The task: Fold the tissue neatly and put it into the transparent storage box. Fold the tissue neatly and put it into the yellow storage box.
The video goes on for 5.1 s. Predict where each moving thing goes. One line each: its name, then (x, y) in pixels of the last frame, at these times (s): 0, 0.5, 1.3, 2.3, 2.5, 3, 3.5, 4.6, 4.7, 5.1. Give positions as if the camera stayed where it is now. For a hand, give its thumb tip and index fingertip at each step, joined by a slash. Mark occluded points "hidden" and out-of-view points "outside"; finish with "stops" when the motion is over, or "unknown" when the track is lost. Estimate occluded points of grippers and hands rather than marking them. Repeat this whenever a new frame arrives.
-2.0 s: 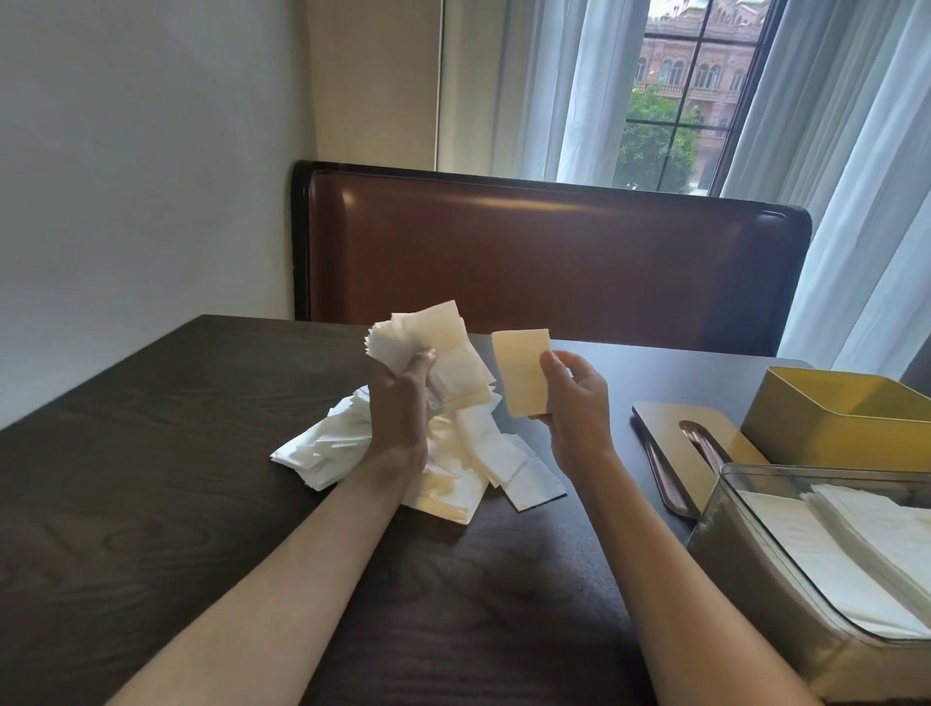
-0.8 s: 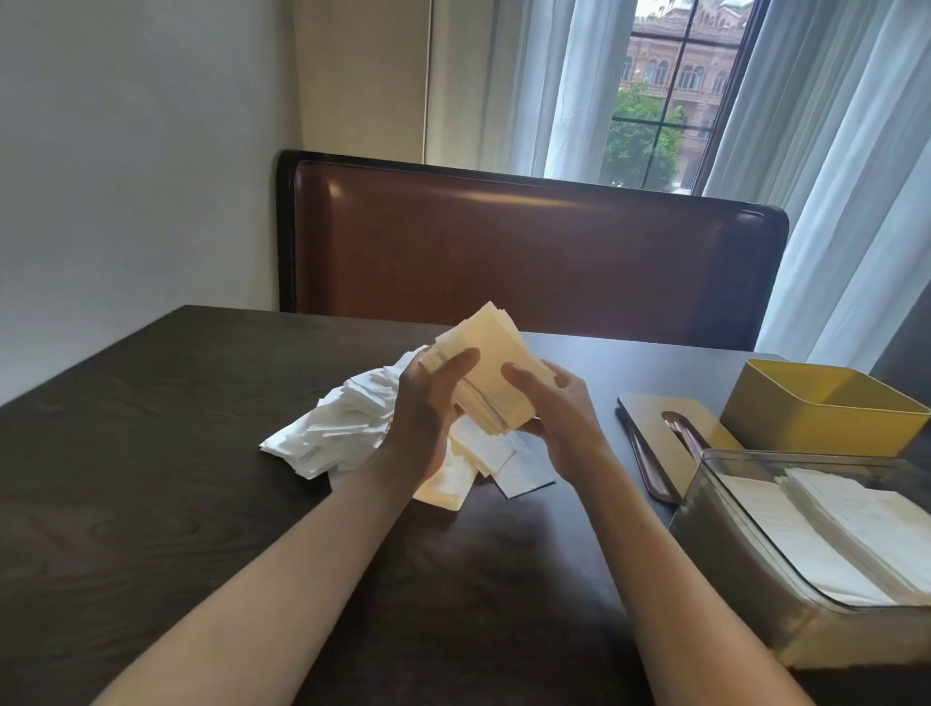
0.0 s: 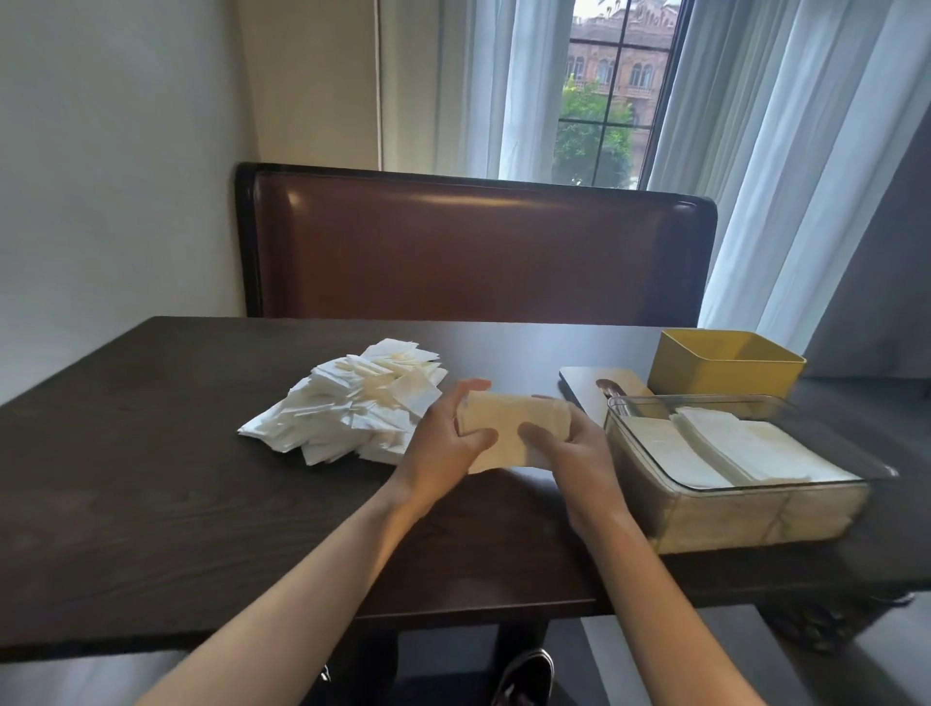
stack of folded white tissues: (512, 428) (519, 448) (519, 464) (509, 454) (505, 456) (508, 461) (520, 429) (781, 376) (792, 388) (763, 429)
left hand: (492, 431)/(490, 384) (487, 402)/(499, 399) (484, 407)/(496, 404) (510, 450)/(492, 408) (504, 457)/(490, 406) (505, 456)/(497, 414) (506, 370)/(508, 361) (771, 353)/(757, 373) (774, 368)/(761, 394) (742, 369)/(721, 401)
right hand: (523, 429)/(526, 406) (541, 393)/(543, 402) (543, 405)/(525, 427) (547, 398)/(535, 433) (541, 417)/(521, 428) (545, 412)/(521, 440) (538, 388)/(533, 421) (791, 364)/(782, 378) (796, 379)/(796, 395) (777, 405)/(798, 433)

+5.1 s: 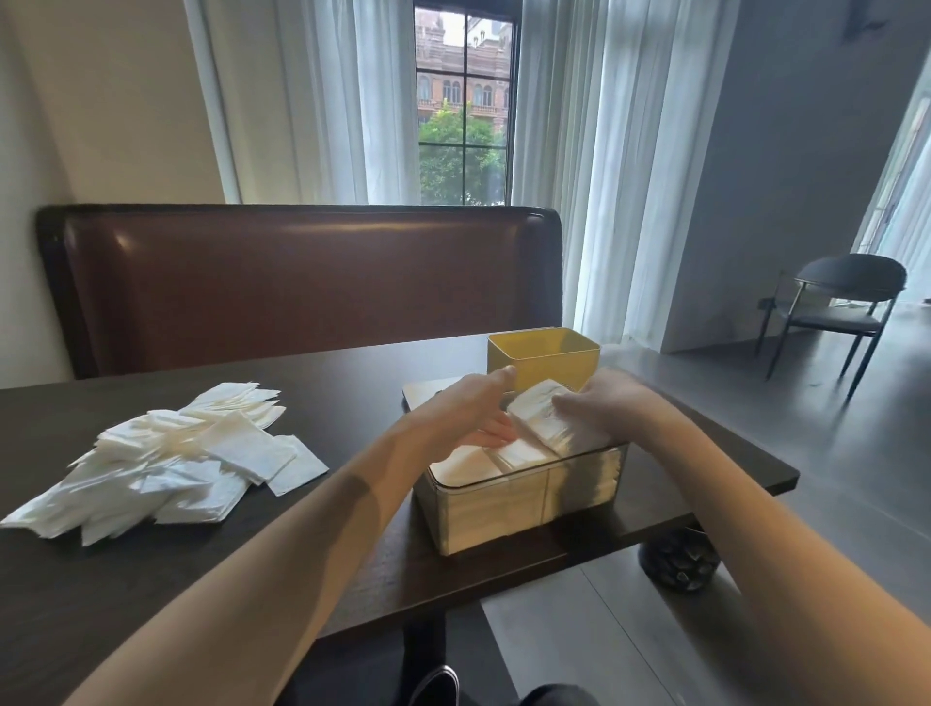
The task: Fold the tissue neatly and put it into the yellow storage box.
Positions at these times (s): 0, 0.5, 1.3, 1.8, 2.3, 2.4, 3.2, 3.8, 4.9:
stack of folded white tissues: (545, 416) (558, 420) (559, 417) (555, 409) (514, 385) (497, 395) (461, 441) (455, 451) (458, 452)
left hand: (512, 367)/(509, 397) (519, 346)/(535, 383) (507, 349)/(529, 390) (500, 349)/(526, 391) (473, 341)/(480, 358) (467, 355)/(460, 357) (407, 356)/(423, 372) (414, 338)/(445, 372) (453, 344)/(468, 388)
right hand: (550, 393)/(573, 414) (558, 402)/(582, 425) (558, 403)/(584, 417) (546, 410)/(567, 407) (514, 365)/(521, 344) (493, 376)/(498, 356) (465, 435)/(474, 416) (447, 432)/(458, 449) (523, 374)/(523, 419)

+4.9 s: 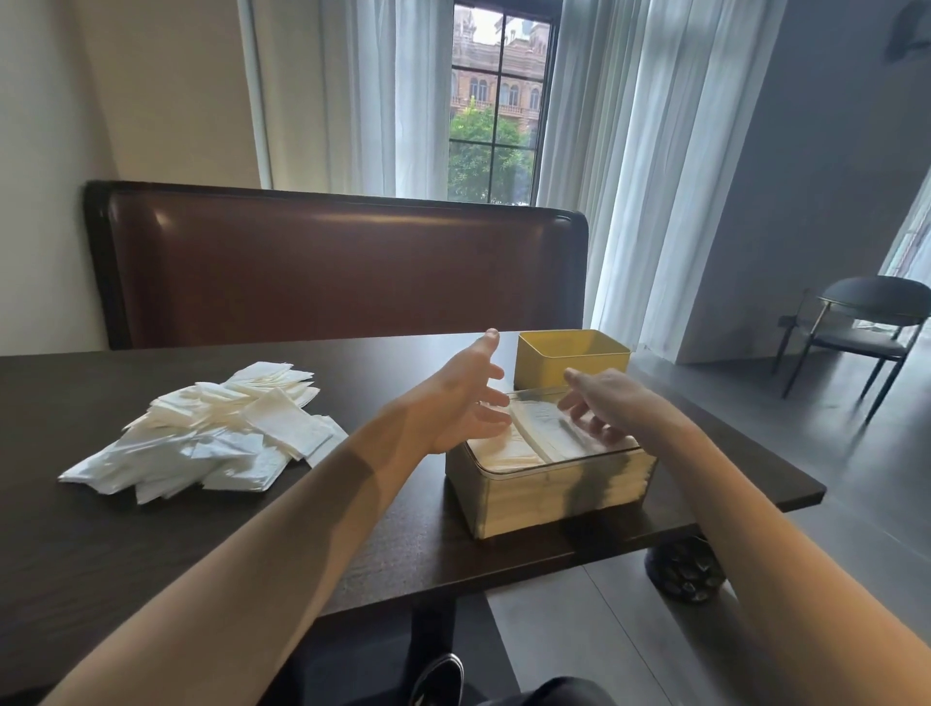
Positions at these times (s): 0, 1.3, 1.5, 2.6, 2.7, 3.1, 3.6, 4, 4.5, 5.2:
slotted wooden lid: (470, 380) (470, 380) (470, 380) (470, 380) (470, 380) (475, 339) (479, 295) (491, 269) (565, 353) (558, 404)
left hand: (499, 336)/(507, 380) (478, 314)/(493, 351) (452, 298)/(473, 331) (441, 346)/(445, 380) (441, 335)/(446, 374) (425, 303)/(440, 335) (417, 267)/(423, 287) (442, 282)/(438, 283) (515, 347)/(495, 347) (473, 378)/(475, 376)
right hand: (563, 370)/(559, 414) (547, 341)/(541, 380) (528, 317)/(512, 352) (479, 348)/(496, 371) (484, 346)/(496, 364) (483, 294)/(494, 337) (498, 243)/(499, 293) (540, 250)/(564, 261) (617, 316)/(624, 368) (608, 362)/(606, 402)

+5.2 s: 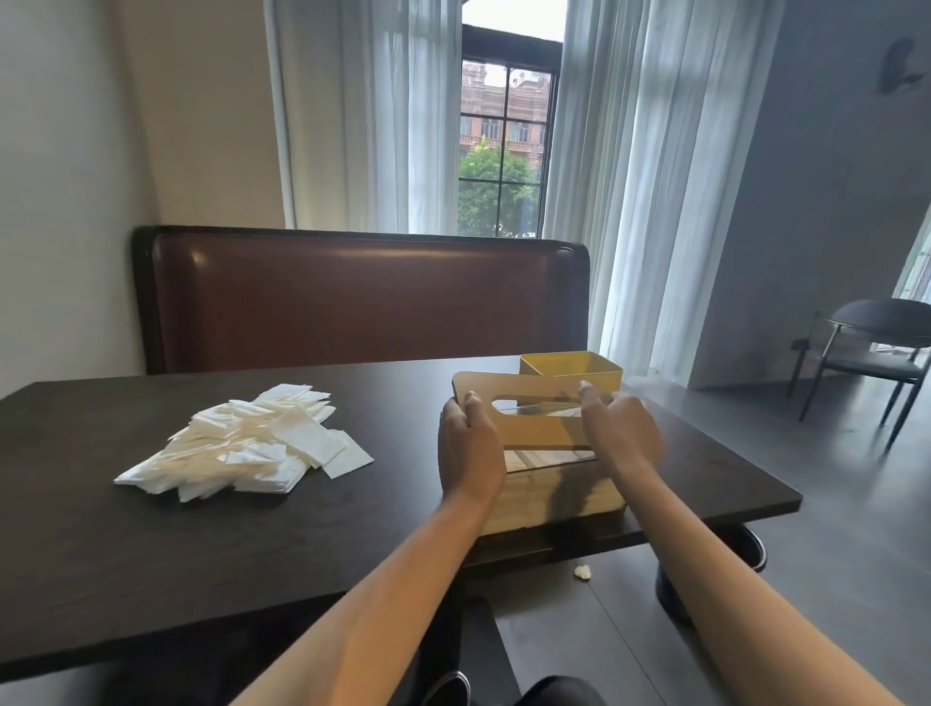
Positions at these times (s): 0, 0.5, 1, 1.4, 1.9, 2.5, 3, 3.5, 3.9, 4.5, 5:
slotted wooden lid: (532, 410) (526, 423) (524, 427) (529, 428) (534, 429) (531, 433) (521, 431) (585, 419) (622, 410) stops
transparent storage box: (545, 483) (545, 483) (545, 483) (545, 483) (545, 483) (545, 483) (532, 479) (595, 464) (634, 450) (624, 446) (624, 446)
left hand: (464, 391)/(468, 390) (463, 402)/(451, 402) (476, 397)/(454, 407) (493, 388)/(494, 427) (510, 396)/(489, 411) (510, 402)/(477, 398) (459, 395)/(448, 400) (521, 364)/(514, 370) (559, 359)/(550, 367) (538, 335)/(529, 351) (538, 325)/(522, 338)
right hand: (585, 378)/(588, 414) (570, 392)/(586, 420) (563, 397)/(592, 409) (546, 392)/(542, 426) (546, 395)/(546, 423) (535, 409)/(551, 398) (565, 397)/(576, 426) (621, 373)/(629, 402) (652, 365)/(660, 393) (594, 345)/(606, 363) (576, 333)/(595, 340)

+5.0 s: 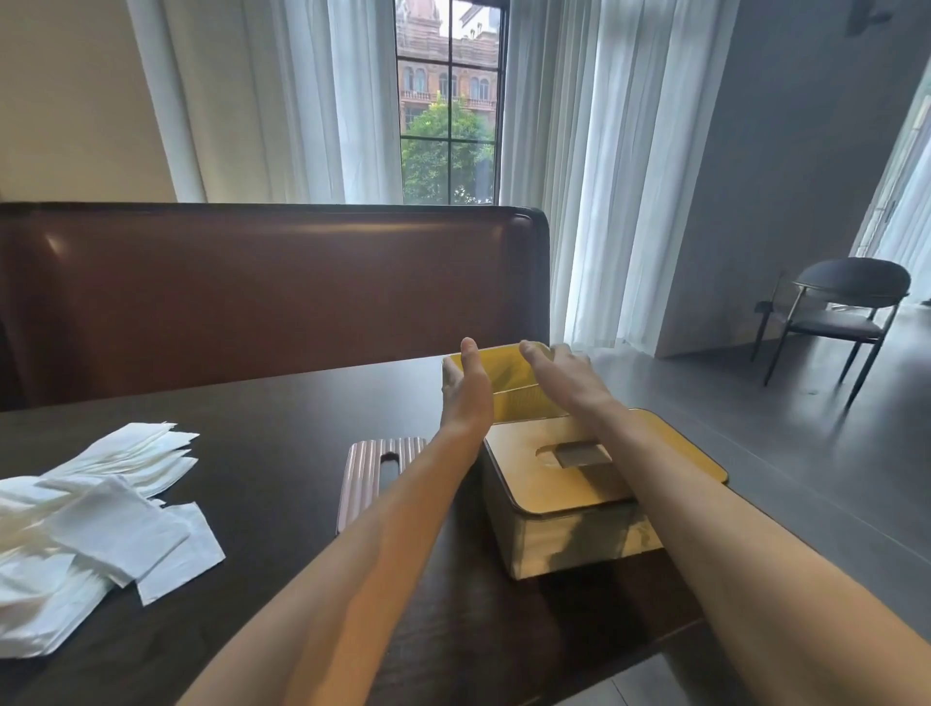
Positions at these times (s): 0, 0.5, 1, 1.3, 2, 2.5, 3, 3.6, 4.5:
yellow storage box: (506, 383) (405, 373) (282, 539) (290, 580) (356, 537) stops
small bunch of white tissues: hidden hidden hidden hidden outside (102, 528) (112, 523) outside outside
left hand: (467, 337)/(451, 349) (330, 313)/(306, 314) (126, 483)/(169, 461) (91, 550)/(145, 500) outside/(23, 460) outside outside outside outside/(61, 505)
right hand: (523, 341)/(550, 344) (430, 307)/(469, 295) (286, 497)/(359, 444) (294, 566)/(367, 498) (93, 504)/(108, 469) (107, 498)/(143, 477) (125, 521)/(127, 528) (132, 468)/(116, 484) (11, 480)/outside

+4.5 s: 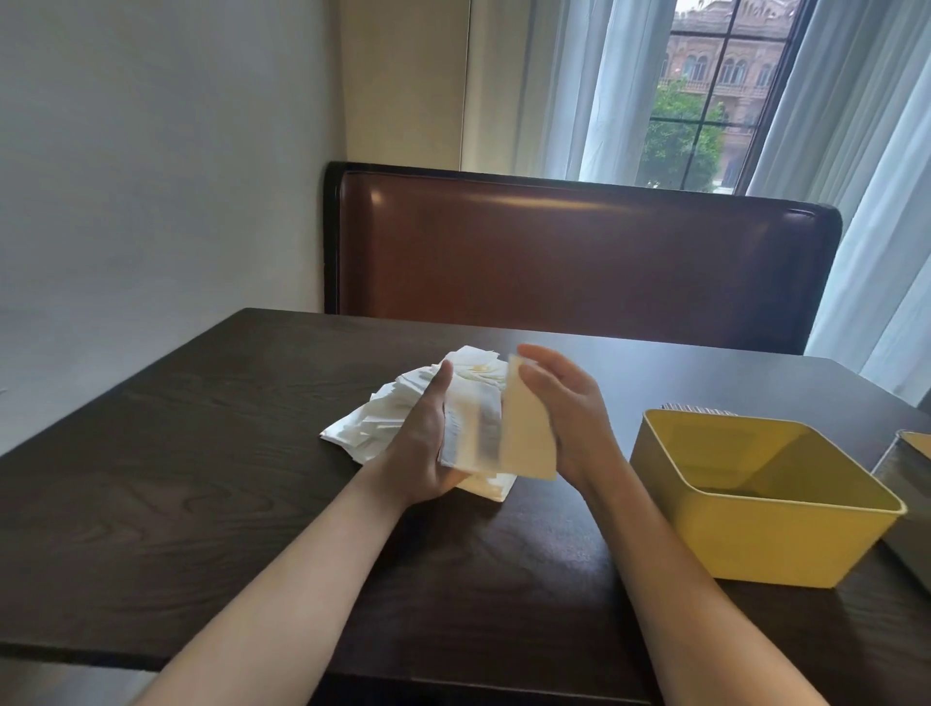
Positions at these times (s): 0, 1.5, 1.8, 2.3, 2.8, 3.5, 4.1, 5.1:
small bunch of white tissues: (474, 424) (440, 421) (446, 421) (477, 416) (453, 408) (444, 408) (489, 436) (483, 454)
left hand: (459, 360)/(512, 393) (440, 371)/(478, 397) (443, 369)/(485, 400) (449, 359)/(506, 390) (450, 376)/(490, 386) (451, 370)/(479, 384) (479, 369)/(528, 393) (493, 382)/(528, 423)
right hand: (520, 362)/(513, 353) (517, 415)/(520, 405) (531, 409)/(530, 408) (516, 371)/(505, 359) (519, 406)/(518, 422) (540, 373)/(536, 374) (506, 376)/(496, 396) (501, 388)/(487, 395)

